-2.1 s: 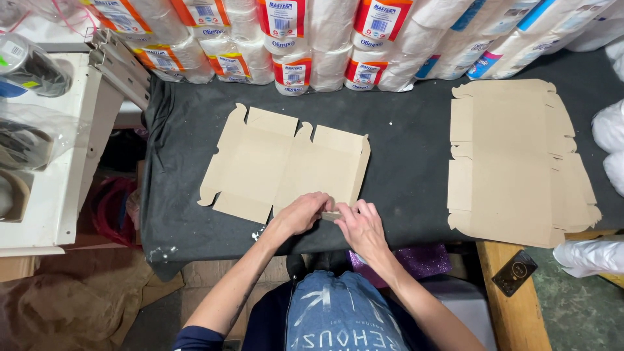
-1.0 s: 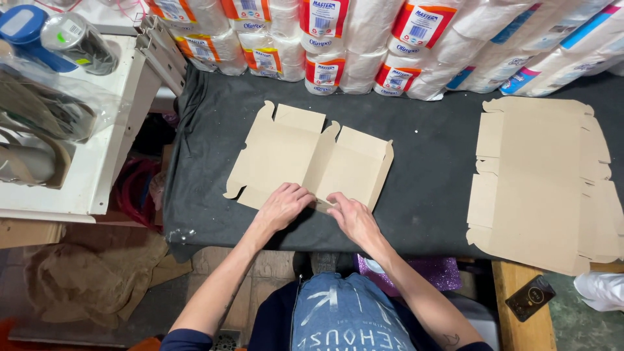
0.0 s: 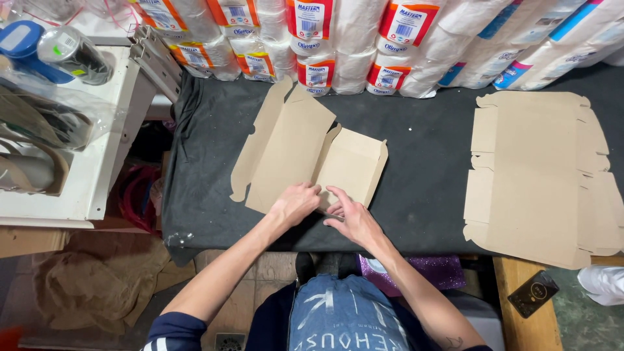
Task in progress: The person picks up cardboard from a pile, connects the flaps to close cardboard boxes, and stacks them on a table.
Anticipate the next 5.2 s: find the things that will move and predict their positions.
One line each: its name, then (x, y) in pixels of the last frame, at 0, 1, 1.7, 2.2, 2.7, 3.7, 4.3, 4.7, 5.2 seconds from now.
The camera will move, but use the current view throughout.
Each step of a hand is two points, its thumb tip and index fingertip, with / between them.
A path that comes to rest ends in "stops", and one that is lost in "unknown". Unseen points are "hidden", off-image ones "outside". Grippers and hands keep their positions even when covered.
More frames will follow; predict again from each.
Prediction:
brown cardboard folding box: (310, 156) (313, 172) (304, 174) (305, 171) (303, 167) (346, 155) (364, 159) stops
left hand: (304, 215)/(313, 204) (336, 274)/(326, 246) (297, 265)/(297, 265) (292, 248)/(286, 249) (275, 245)/(271, 250) (287, 204)/(285, 203) (301, 204)/(299, 204) (309, 205)/(305, 205) (307, 208)/(304, 204)
right hand: (329, 224)/(329, 188) (350, 245)/(344, 233) (319, 242)/(321, 238) (295, 233)/(303, 227) (291, 235)/(294, 231) (308, 200)/(312, 204) (321, 202)/(318, 200) (324, 209)/(319, 193) (345, 203)/(340, 197)

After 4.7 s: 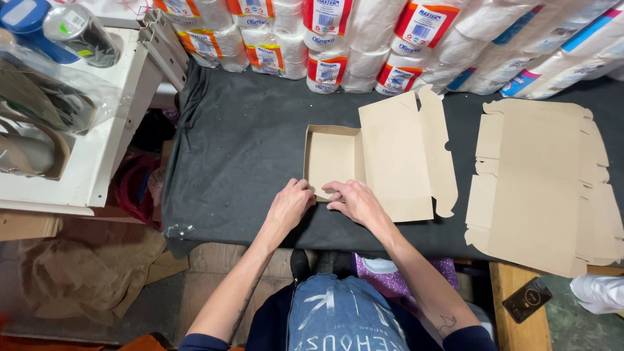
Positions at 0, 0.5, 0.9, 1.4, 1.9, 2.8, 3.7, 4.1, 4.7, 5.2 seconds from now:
left hand: (313, 202)/(309, 202) (312, 205)/(309, 201) (312, 205)/(305, 201) (317, 205)/(312, 194) (300, 204)/(305, 190) (318, 205)/(314, 199) (338, 203)/(331, 203) (332, 204)/(330, 201) stops
right hand: (330, 207)/(325, 191) (350, 202)/(345, 196) (349, 199)/(344, 197) (334, 200)/(336, 202) (335, 202)/(329, 200) (354, 220)/(350, 191) (366, 215)/(368, 219) (357, 203)/(356, 203) (346, 200)/(346, 197) (351, 216)/(351, 208)

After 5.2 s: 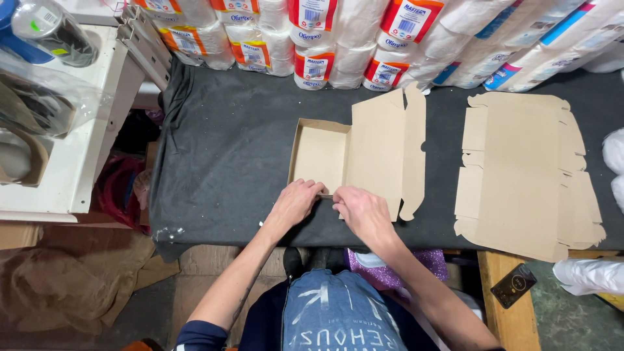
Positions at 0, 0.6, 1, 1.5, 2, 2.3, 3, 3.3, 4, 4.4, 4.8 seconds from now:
brown cardboard folding box: (359, 154) (351, 174) (341, 173) (332, 162) (333, 162) (331, 161) (328, 160) (327, 166) (321, 173) stops
left hand: (317, 199)/(319, 195) (302, 219)/(312, 202) (320, 245)/(345, 222) (339, 208)/(341, 203) (342, 205)/(342, 202) (335, 209)/(340, 204) (344, 210)/(346, 207) (346, 230)/(343, 217) (348, 161)/(365, 132) (354, 152)/(355, 147) (346, 159)/(355, 152)
right hand: (342, 210)/(342, 203) (397, 217)/(417, 188) (394, 211)/(408, 184) (384, 219)/(381, 205) (376, 211)/(373, 206) (369, 208)/(367, 206) (364, 210)/(363, 200) (376, 182)/(383, 172) (386, 162)/(386, 158) (383, 156)/(375, 152) (380, 159)/(372, 153)

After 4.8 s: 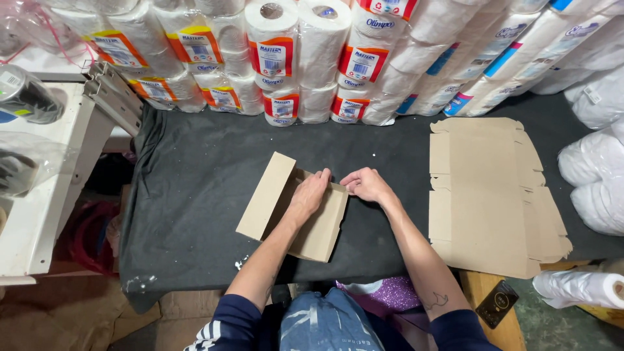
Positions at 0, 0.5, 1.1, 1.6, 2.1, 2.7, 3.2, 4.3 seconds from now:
brown cardboard folding box: (293, 208) (290, 210) (287, 211) (291, 212) (295, 210) (290, 217) (293, 222) (298, 238)
left hand: (317, 191)/(325, 184) (315, 191)/(326, 184) (317, 200)/(324, 187) (262, 229)/(236, 204) (272, 238)/(267, 212) (274, 260)/(254, 231) (277, 263)/(248, 237) (249, 235)/(255, 228)
right hand: (350, 188)/(342, 183) (339, 194)/(336, 187) (343, 195)/(339, 188) (339, 205)/(340, 194) (325, 194)/(326, 175) (319, 234)/(320, 194) (330, 240)/(336, 196) (327, 223)/(329, 205)

